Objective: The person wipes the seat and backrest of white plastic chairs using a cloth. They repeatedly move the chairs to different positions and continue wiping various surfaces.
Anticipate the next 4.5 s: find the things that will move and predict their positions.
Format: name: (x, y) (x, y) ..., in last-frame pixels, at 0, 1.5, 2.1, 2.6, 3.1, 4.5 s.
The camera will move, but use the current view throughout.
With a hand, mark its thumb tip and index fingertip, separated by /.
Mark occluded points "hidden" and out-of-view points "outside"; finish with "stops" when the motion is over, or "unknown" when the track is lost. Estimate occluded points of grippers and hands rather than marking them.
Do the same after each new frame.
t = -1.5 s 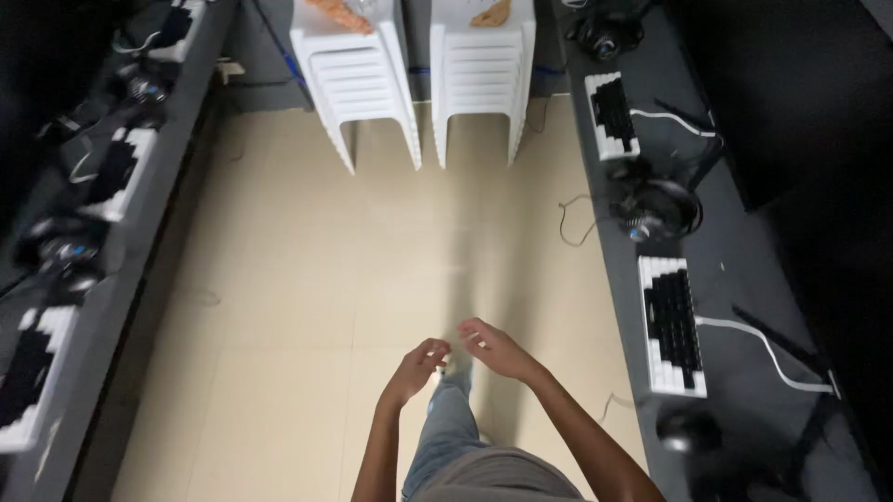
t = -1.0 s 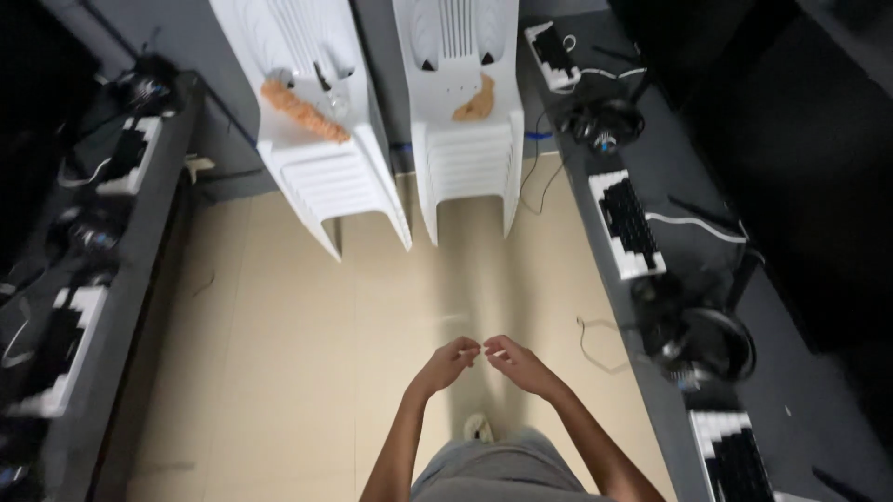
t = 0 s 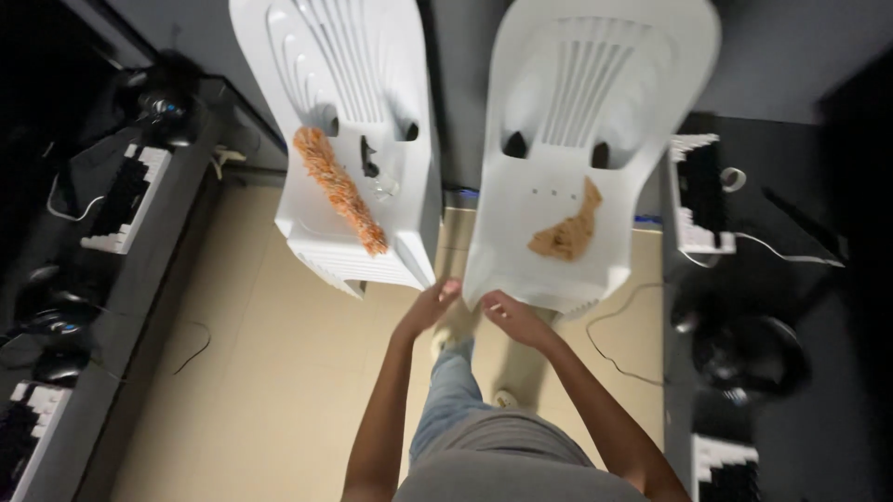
tan cleaning cloth: (572, 230) (572, 230) (582, 221) (565, 230) (572, 224) (616, 146)
clear spray bottle with black trigger: (378, 174) (474, 193) (598, 279) (599, 299) (600, 299) (606, 295)
left hand: (457, 292)/(456, 282) (470, 191)/(479, 187) (578, 242)/(583, 229) (560, 254)/(557, 242) (570, 239)/(561, 221) (634, 95)/(634, 96)
right hand: (486, 311)/(483, 303) (464, 194)/(488, 155) (603, 257)/(618, 242) (600, 280)/(607, 263) (598, 282)/(610, 261) (609, 279)/(609, 250)

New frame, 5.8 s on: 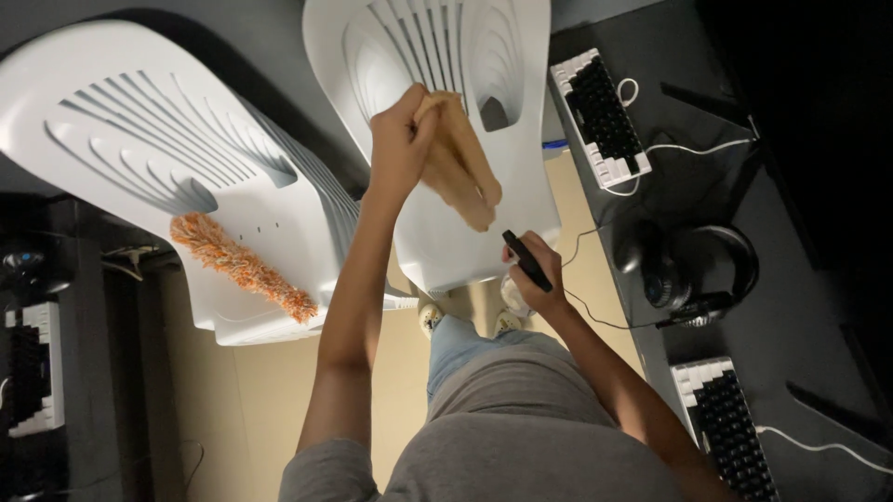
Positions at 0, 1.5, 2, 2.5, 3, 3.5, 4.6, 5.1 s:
tan cleaning cloth: (455, 156) (119, 247) (175, 232) (274, 168) outside outside (428, 1) (343, 81)
clear spray bottle with black trigger: (523, 276) (268, 247) (262, 243) stops
left hand: (432, 108)/(424, 117) (87, 225)/(104, 216) (63, 202)/(80, 189) (156, 116)/(172, 102) outside outside (285, 31)/(290, 12) (288, 83)/(307, 70)
right hand: (519, 268)/(511, 256) (265, 255)/(247, 225) (257, 266)/(229, 214) (363, 169)/(357, 146) outside (369, 24)/outside (401, 29)/outside (338, 121)/(330, 80)

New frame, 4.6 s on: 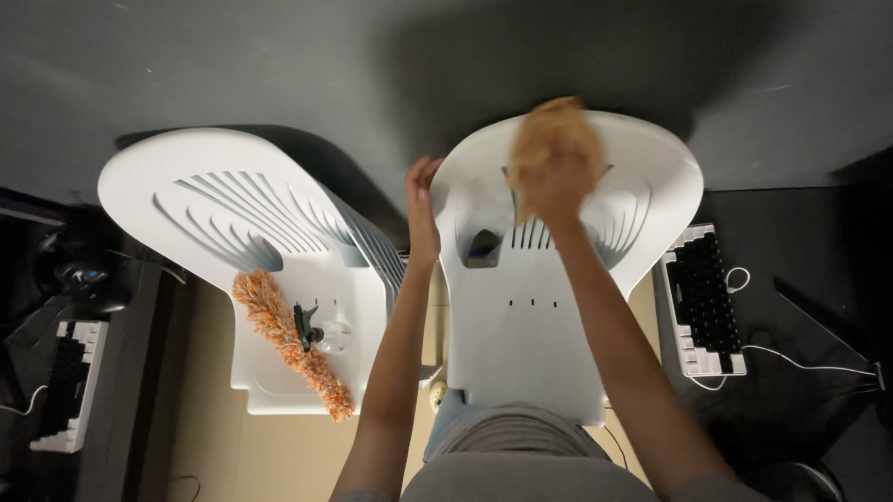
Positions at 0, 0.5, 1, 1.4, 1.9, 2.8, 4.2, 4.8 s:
tan cleaning cloth: (557, 151) (447, 201) (467, 277) (460, 189) (624, 160) (536, 195) (541, 256) (643, 185)
left hand: (419, 191)/(425, 159) (399, 212)/(419, 195) (438, 282)/(439, 276) (425, 229)/(421, 211) (499, 191)/(486, 146) (488, 188)/(482, 150) (512, 210)/(510, 169) (580, 222)/(586, 174)
right hand: (520, 168)/(546, 138) (431, 236)/(435, 199) (436, 300)/(454, 275) (427, 220)/(455, 190) (533, 174)/(574, 142) (512, 219)/(506, 198) (536, 259)/(524, 242) (620, 216)/(629, 189)

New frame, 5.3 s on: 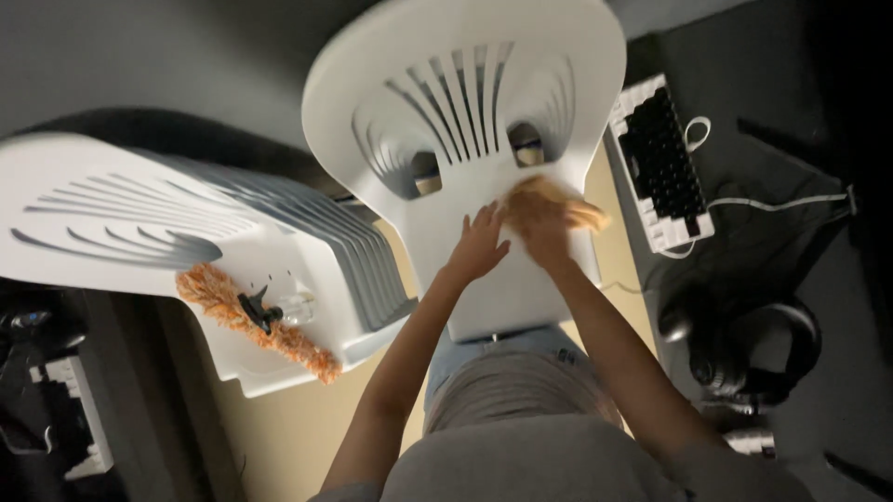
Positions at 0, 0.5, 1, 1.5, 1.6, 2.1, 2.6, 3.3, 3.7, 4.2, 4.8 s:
tan cleaning cloth: (547, 208) (552, 194) (504, 227) (468, 277) (487, 290) (566, 232) (483, 285) (313, 282) (325, 298) stops
left hand: (507, 246)/(503, 209) (482, 272)/(475, 245) (440, 290)/(429, 267) (435, 281)/(415, 261) (448, 284)/(433, 262) (511, 296)/(513, 270) (455, 323)/(448, 298) (303, 348)/(274, 334) (389, 328)/(382, 301) (437, 283)/(405, 256) (425, 265)/(410, 268)
right hand: (517, 228)/(514, 204) (512, 224)/(531, 176) (500, 264)/(485, 246) (436, 314)/(428, 290) (470, 335)/(452, 316) (557, 269)/(558, 241) (470, 316)/(459, 297) (315, 302)/(305, 283) (411, 296)/(405, 279) (569, 235)/(594, 215) (551, 224)/(573, 221)

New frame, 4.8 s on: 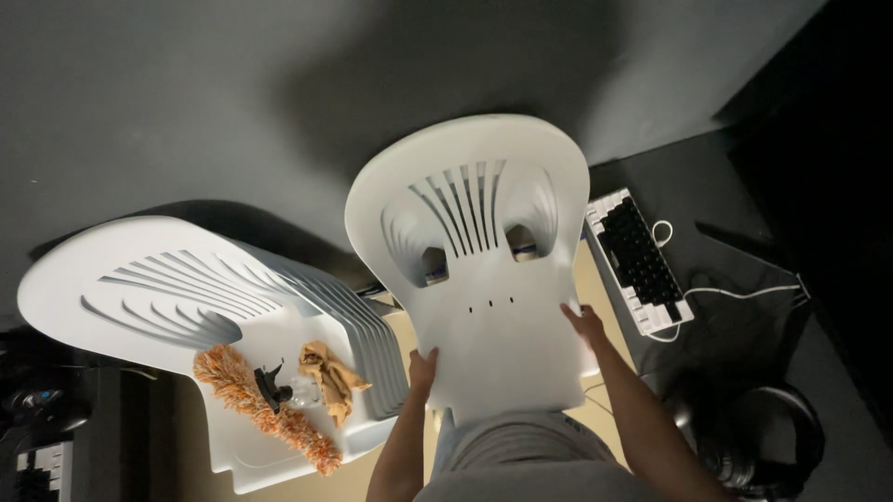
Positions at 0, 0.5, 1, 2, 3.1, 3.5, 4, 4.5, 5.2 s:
white plastic chair: (483, 275) (479, 271) (483, 268) (487, 268) (497, 494) outside outside outside outside
left hand: (438, 344)/(422, 349) (437, 338)/(418, 347) (438, 338)/(417, 345) (422, 361)/(414, 359) outside outside outside outside outside
right hand: (558, 306)/(578, 306) (556, 301)/(579, 301) (561, 299)/(585, 298) (590, 309)/(606, 313) outside outside outside outside outside

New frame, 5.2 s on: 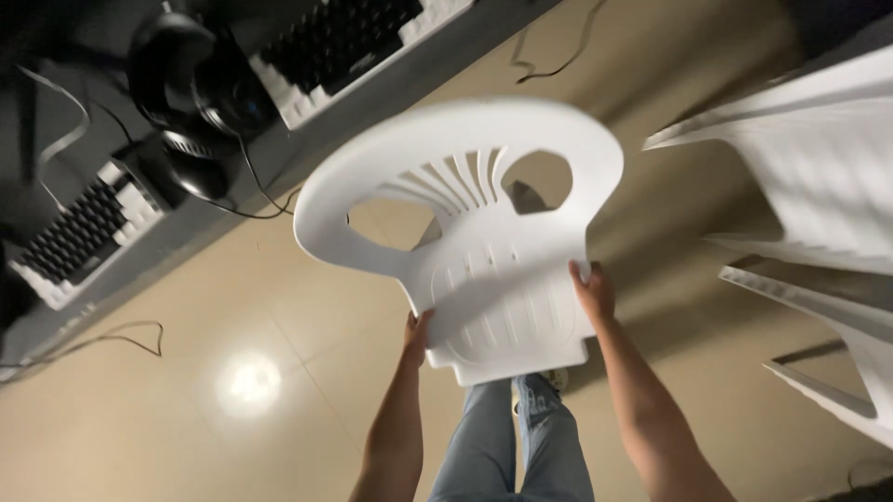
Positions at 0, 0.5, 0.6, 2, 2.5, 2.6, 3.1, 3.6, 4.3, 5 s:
white plastic chair: (481, 233) (458, 223) (455, 224) (464, 261) (464, 261) (464, 261) (464, 261) (464, 261) hidden hidden
left hand: (430, 309)/(426, 306) (434, 296)/(430, 298) (433, 296)/(429, 299) (555, 344)/(552, 334) (725, 375)/(719, 362) (806, 392)/(794, 374) outside outside outside outside
right hand: (570, 264)/(584, 271) (537, 229)/(551, 233) (534, 227)/(547, 230) (620, 353)/(644, 334) (746, 416)/(756, 403) (801, 423)/(806, 412) outside outside outside outside

